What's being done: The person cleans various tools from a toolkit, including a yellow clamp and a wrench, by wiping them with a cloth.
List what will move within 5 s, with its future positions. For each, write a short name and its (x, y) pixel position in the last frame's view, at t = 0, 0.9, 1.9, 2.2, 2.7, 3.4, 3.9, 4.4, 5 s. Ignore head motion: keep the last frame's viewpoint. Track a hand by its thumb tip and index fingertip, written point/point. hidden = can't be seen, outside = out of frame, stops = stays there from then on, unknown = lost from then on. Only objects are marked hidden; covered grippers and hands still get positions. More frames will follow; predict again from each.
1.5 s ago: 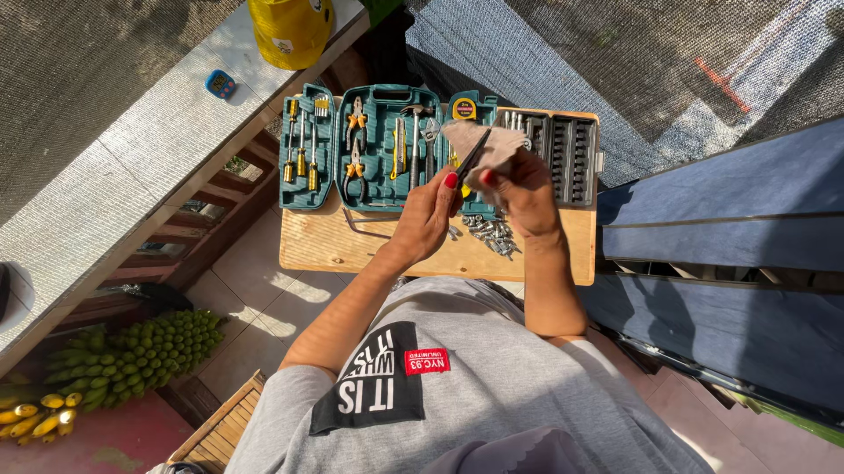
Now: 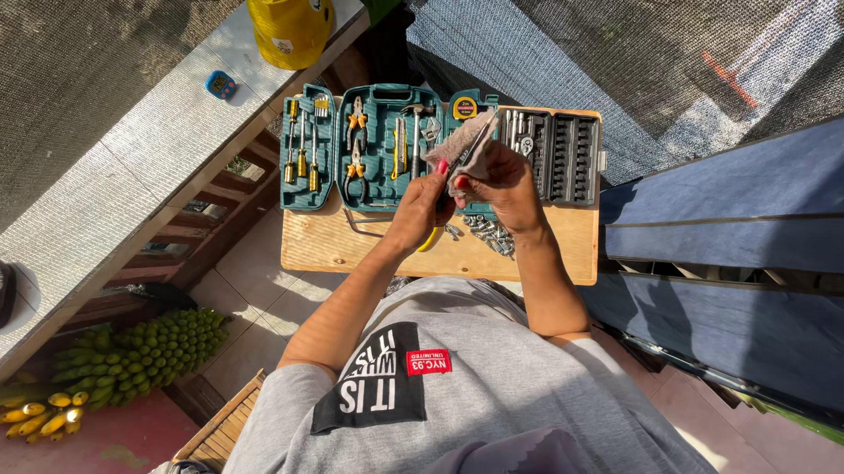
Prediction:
pinkish-beige cloth: (464, 147) (427, 224) (490, 242) (491, 246) (492, 246) (495, 242) (495, 242) (492, 243) (476, 239)
slim black tester screwdriver: (464, 158) (430, 198) (470, 226) (468, 224) (473, 224) (478, 218) (478, 220) (476, 221) (460, 216)
left hand: (437, 170)/(457, 206) (420, 168)/(420, 158) (460, 205)/(453, 189) (460, 205)/(454, 189) (468, 206)/(458, 187) (480, 230)/(478, 214) (481, 228)/(478, 215) (479, 229)/(475, 216) (462, 230)/(457, 217)
right hand: (466, 182)/(473, 173) (433, 205)/(431, 191) (471, 246)/(482, 224) (474, 245)/(484, 235) (476, 243)/(485, 233) (480, 239)/(489, 229) (475, 241)/(490, 236) (473, 243)/(486, 231) (460, 242)/(470, 224)

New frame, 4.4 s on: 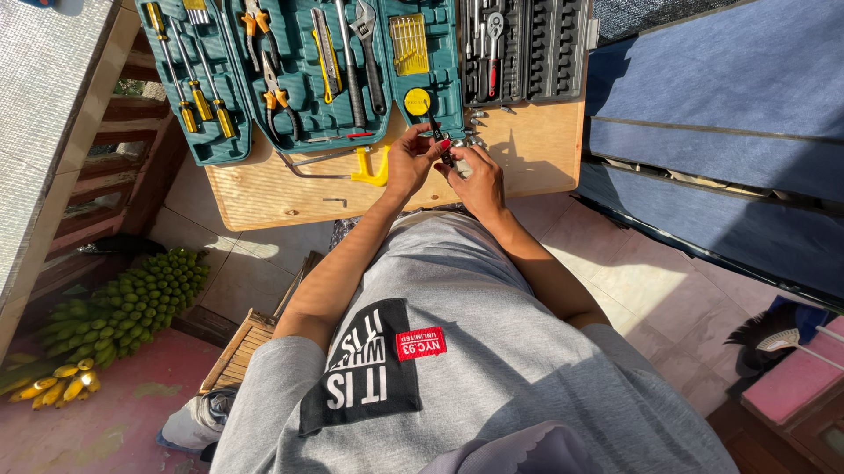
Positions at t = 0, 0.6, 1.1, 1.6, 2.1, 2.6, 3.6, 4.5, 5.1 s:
pinkish-beige cloth: (462, 165) (443, 162) (434, 160) (440, 149) (449, 136) (453, 142) (448, 160) (480, 121) (441, 134)
slim black tester screwdriver: (439, 137) (419, 132) (411, 131) (419, 121) (433, 102) (452, 103) (410, 134) (413, 138) (424, 134)
left hand: (445, 145)/(438, 127) (425, 148)/(416, 130) (418, 152)/(408, 128) (411, 151)/(404, 128) (403, 152)/(397, 136) (404, 152)/(400, 138) (414, 139)/(413, 133) (417, 145)/(416, 138) (419, 147)/(421, 138)
right hand: (440, 167)/(453, 150) (425, 168)/(433, 144) (415, 163)/(422, 142) (422, 145)/(429, 129) (432, 125)/(444, 111) (447, 125)/(461, 111) (430, 149)/(433, 133) (484, 100)/(484, 94) (436, 140)/(429, 112)

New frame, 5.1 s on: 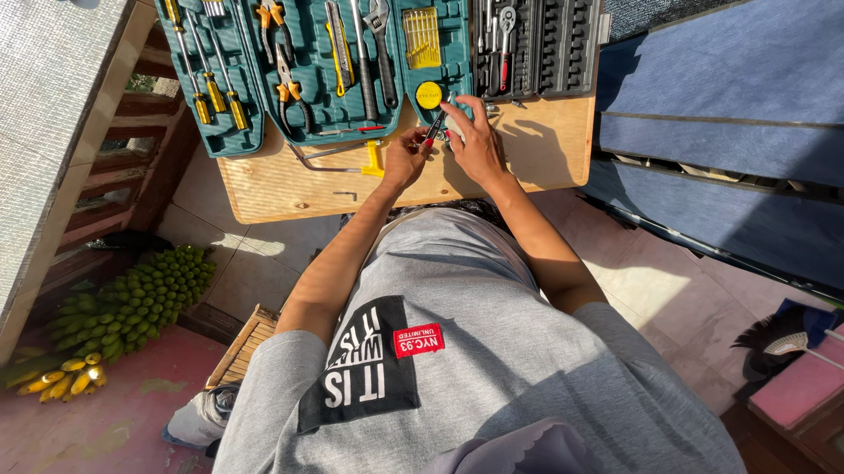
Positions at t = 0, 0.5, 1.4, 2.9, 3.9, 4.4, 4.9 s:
pinkish-beige cloth: (455, 126) (467, 168) (471, 154) (372, 156) hidden hidden (337, 109)
slim black tester screwdriver: (435, 128) (444, 130) (446, 125) (352, 134) (310, 82) (308, 81) (315, 86)
left hand: (431, 140)/(432, 132) (442, 143)/(441, 136) (450, 138)/(444, 132) (358, 149)/(353, 141) (305, 141)/(302, 130) stops
right hand: (451, 132)/(444, 104) (447, 155)/(453, 140) (453, 151)/(461, 141) (356, 157)/(359, 142) (310, 110)/(321, 90) (313, 103)/(318, 90) (318, 84)/(323, 81)

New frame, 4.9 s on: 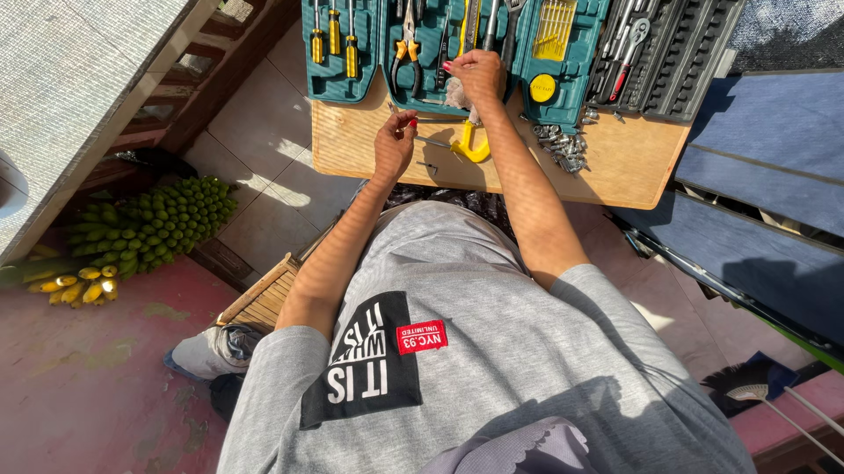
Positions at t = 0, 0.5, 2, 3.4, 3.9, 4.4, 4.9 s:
pinkish-beige cloth: (456, 92) (455, 92) (473, 114) (505, 104) (486, 93) (474, 92) (498, 97)
yellow-handled mini hacksaw: (442, 134) (443, 138) (447, 137) (442, 33) (455, 9) (459, 9) (451, 14)
left hand: (414, 123)/(414, 111) (416, 122)/(416, 112) (408, 131)/(410, 123) (434, 76)/(437, 67) (449, 24)/(453, 20) (449, 17)/(442, 9) (441, 17)/(432, 8)
right hand: (445, 62)/(451, 61) (441, 73)/(451, 64) (451, 97)/(460, 91) (492, 67)/(494, 53) (471, 58)/(474, 46) (457, 59)/(463, 34) (487, 58)/(488, 41)

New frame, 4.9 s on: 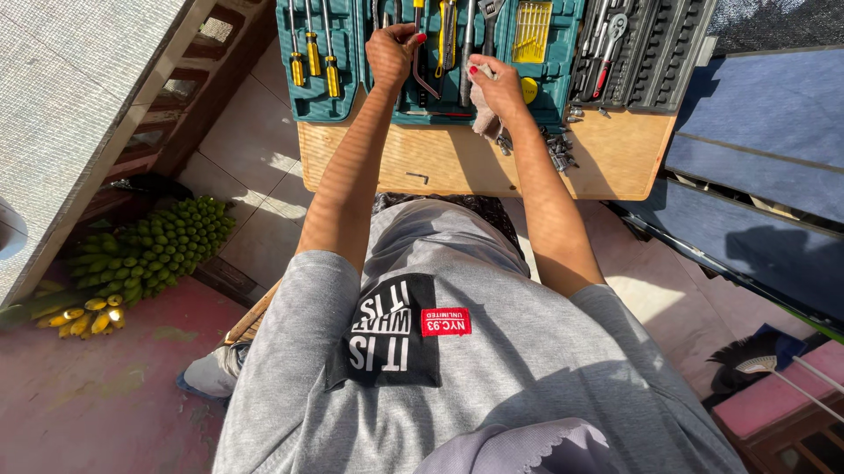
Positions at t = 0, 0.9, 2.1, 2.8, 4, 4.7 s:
pinkish-beige cloth: (484, 108) (500, 112) (506, 231) (474, 223) (487, 141) (468, 138)
yellow-handled mini hacksaw: (433, 29) (420, 39) (439, 172) (408, 158) (406, 134) (420, 111)
left hand: (422, 34)/(412, 25) (410, 39)/(411, 33) (420, 185)/(409, 203) (426, 185)/(394, 139) (423, 150)/(421, 132) (447, 128)/(436, 115)
right hand: (470, 71)/(470, 55) (489, 79)/(491, 66) (477, 212)/(469, 195) (446, 201)/(445, 178) (488, 119)/(490, 97) (469, 157)/(464, 145)

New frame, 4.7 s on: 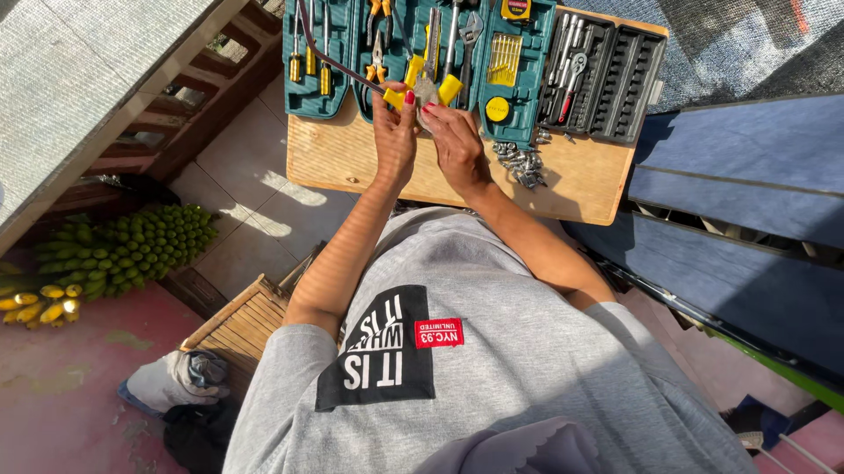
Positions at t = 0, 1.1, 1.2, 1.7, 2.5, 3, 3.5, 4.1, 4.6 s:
pinkish-beige cloth: (430, 101) (514, 52) (488, 78) (506, 57) (518, 50) (503, 88) (496, 97) (523, 73) (503, 90)
yellow-handled mini hacksaw: (389, 76) (431, 55) (423, 41) (421, 39) (435, 39) (426, 38) (429, 40) (433, 35) (459, 21)
left hand: (412, 93)/(404, 83) (461, 81)/(452, 69) (460, 63)/(448, 50) (452, 66)/(441, 48) (445, 62)/(443, 35) (434, 61)/(422, 23) (443, 68)/(434, 37) (451, 52)/(445, 31) (459, 49)/(465, 19)
right hand: (431, 122)/(425, 105) (513, 84)/(511, 67) (512, 96)/(505, 80) (496, 90)/(491, 75) (526, 84)/(531, 65) (507, 116)/(513, 111) (494, 120)/(502, 116) (515, 71)/(523, 67) (494, 98)/(510, 80)

